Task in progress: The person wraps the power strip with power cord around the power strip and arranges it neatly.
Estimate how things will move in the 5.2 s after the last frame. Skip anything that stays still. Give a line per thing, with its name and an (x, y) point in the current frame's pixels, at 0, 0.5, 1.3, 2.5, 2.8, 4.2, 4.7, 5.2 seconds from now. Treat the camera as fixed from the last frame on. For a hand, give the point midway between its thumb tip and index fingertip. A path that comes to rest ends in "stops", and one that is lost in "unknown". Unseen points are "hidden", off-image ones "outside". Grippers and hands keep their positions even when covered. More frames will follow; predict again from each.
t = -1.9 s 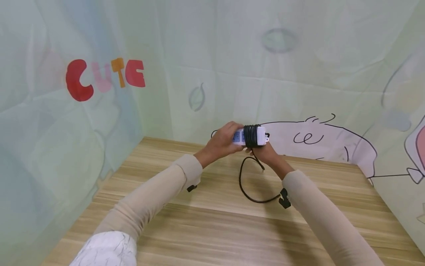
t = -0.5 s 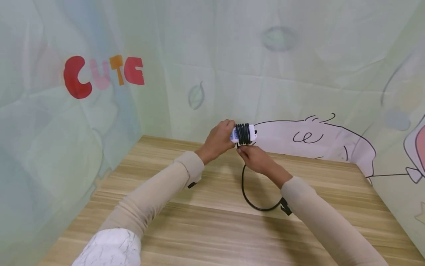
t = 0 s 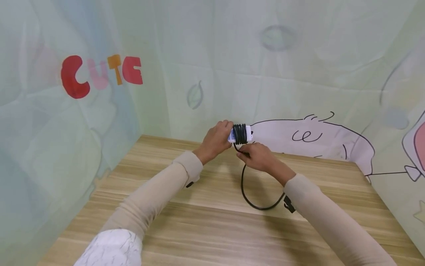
white power strip with black cord: (240, 134) (241, 134) (237, 138) (245, 159) (247, 155) (255, 145) (255, 140) (250, 137)
left hand: (222, 136) (223, 135) (220, 137) (229, 153) (230, 151) (239, 145) (240, 143) (235, 140)
right hand: (231, 156) (232, 157) (236, 157) (239, 143) (240, 139) unknown

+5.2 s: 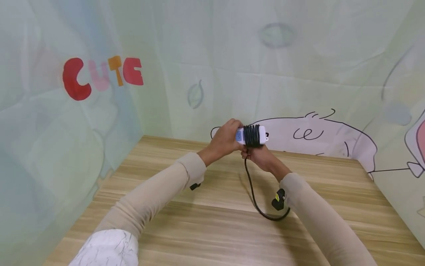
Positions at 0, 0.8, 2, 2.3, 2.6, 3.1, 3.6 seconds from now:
white power strip with black cord: (251, 135) (245, 132) (239, 138) (238, 138) (238, 141) (240, 146) (244, 149)
left hand: (235, 139) (226, 135) (222, 139) (222, 139) (221, 141) (225, 145) (228, 149)
right hand: (235, 145) (231, 151) (238, 159) (239, 157) (238, 153) (239, 148) (244, 144)

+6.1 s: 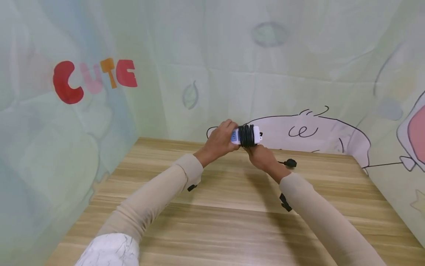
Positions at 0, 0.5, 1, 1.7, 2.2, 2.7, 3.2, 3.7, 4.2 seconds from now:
white power strip with black cord: (246, 135) (240, 134) (237, 133) (232, 134) (228, 139) (235, 147) (240, 152) (243, 155) (244, 159)
left hand: (230, 137) (224, 136) (221, 137) (217, 137) (214, 142) (220, 147) (224, 151) (228, 155) (229, 160)
right hand: (237, 148) (232, 152) (233, 157) (235, 162) (235, 159) (237, 151) (240, 145) (241, 146) (240, 151)

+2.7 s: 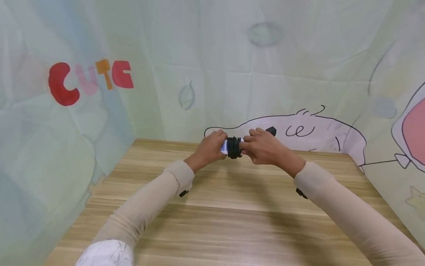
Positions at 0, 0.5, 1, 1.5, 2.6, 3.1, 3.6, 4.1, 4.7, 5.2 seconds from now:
white power strip with black cord: (233, 147) (238, 152) (241, 155) (242, 159) (243, 161) (243, 162) (243, 162) (243, 162) (243, 162) hidden
left hand: (218, 148) (222, 152) (226, 155) (227, 160) stops
right hand: (235, 151) (238, 145) (239, 146) (238, 151) (238, 156) (239, 158) (240, 159) (240, 159) (244, 157) unknown

